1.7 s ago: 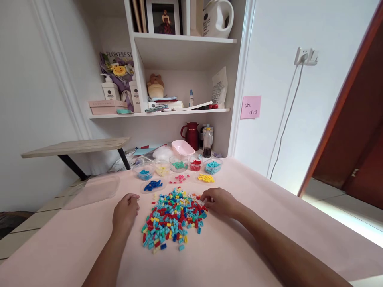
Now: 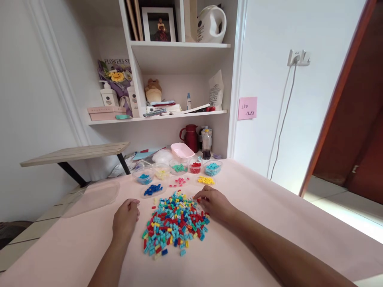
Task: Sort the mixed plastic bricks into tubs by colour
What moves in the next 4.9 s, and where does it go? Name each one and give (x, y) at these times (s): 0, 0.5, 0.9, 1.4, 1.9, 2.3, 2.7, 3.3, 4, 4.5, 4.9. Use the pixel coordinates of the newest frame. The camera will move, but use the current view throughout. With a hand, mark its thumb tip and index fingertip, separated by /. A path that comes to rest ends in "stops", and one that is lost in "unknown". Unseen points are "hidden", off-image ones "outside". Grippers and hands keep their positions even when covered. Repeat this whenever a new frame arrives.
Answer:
light blue brick: hidden hidden hidden hidden (205, 200) (205, 200) (210, 203) (217, 191) (212, 186) (216, 183) (222, 166)
right hand: (204, 201)/(195, 199) (206, 203)/(202, 205) (204, 205)/(194, 203) (199, 202)/(196, 203) (203, 193)/(201, 195) (214, 199)/(209, 200) (212, 207)/(207, 204) (211, 195)/(213, 196) (217, 186)/(219, 190) (222, 182)/(222, 182) (227, 166)/(230, 168)

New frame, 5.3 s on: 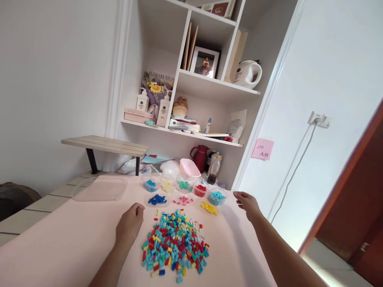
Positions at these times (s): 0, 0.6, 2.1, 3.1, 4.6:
light blue brick: (235, 193) (224, 186) hidden hidden hidden
small white brick: hidden hidden hidden (198, 220) (210, 183)
right hand: (233, 194)/(235, 196) (224, 188)/(222, 187) (202, 226)/(195, 220) (200, 232)/(201, 228) (214, 198)/(212, 201)

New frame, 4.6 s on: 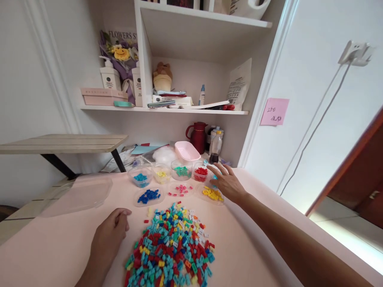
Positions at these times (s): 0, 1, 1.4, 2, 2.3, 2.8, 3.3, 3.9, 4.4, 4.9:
right hand: (215, 183)/(213, 187) (228, 164)/(224, 164) (219, 244)/(216, 240) (219, 256)/(208, 247) (218, 271)/(209, 251) (216, 263)/(210, 251) (221, 262)/(215, 255) (218, 270)/(209, 254) (217, 259)/(212, 251) (219, 256)/(219, 250)

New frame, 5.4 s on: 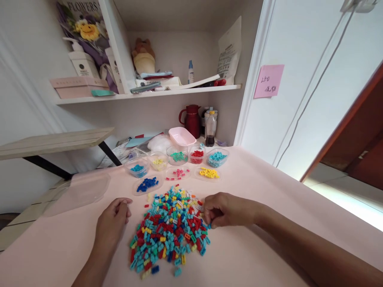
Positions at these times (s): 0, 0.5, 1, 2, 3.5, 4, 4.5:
teal blue brick: (209, 226) (210, 217) (146, 174) hidden hidden hidden hidden
right hand: (217, 230)/(210, 226) (215, 217)/(210, 217) (152, 172)/(150, 173) (200, 190)/(202, 193) (208, 228)/(203, 224) (208, 226)/(203, 220) (209, 228)/(203, 219)

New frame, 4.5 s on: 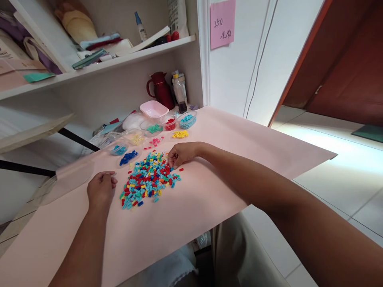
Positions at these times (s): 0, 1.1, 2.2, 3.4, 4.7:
teal blue brick: hidden (171, 170) (177, 162) hidden hidden
right hand: (176, 171)/(173, 168) (175, 171)/(172, 170) (183, 160)/(179, 161) (159, 155)/(156, 158) (173, 148)/(172, 152)

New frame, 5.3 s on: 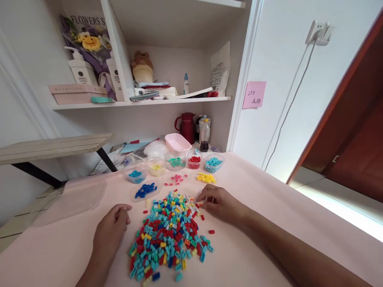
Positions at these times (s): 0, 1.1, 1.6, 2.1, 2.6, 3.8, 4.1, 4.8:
small white brick: hidden (199, 209) (201, 210) (203, 197) (198, 153) hidden hidden hidden
right hand: (204, 205)/(197, 203) (205, 212)/(198, 210) (206, 213)/(204, 210) (206, 197)/(203, 198) (200, 155)/(198, 153) (209, 222)/(205, 219) (207, 222)/(205, 219) (207, 222)/(203, 216)

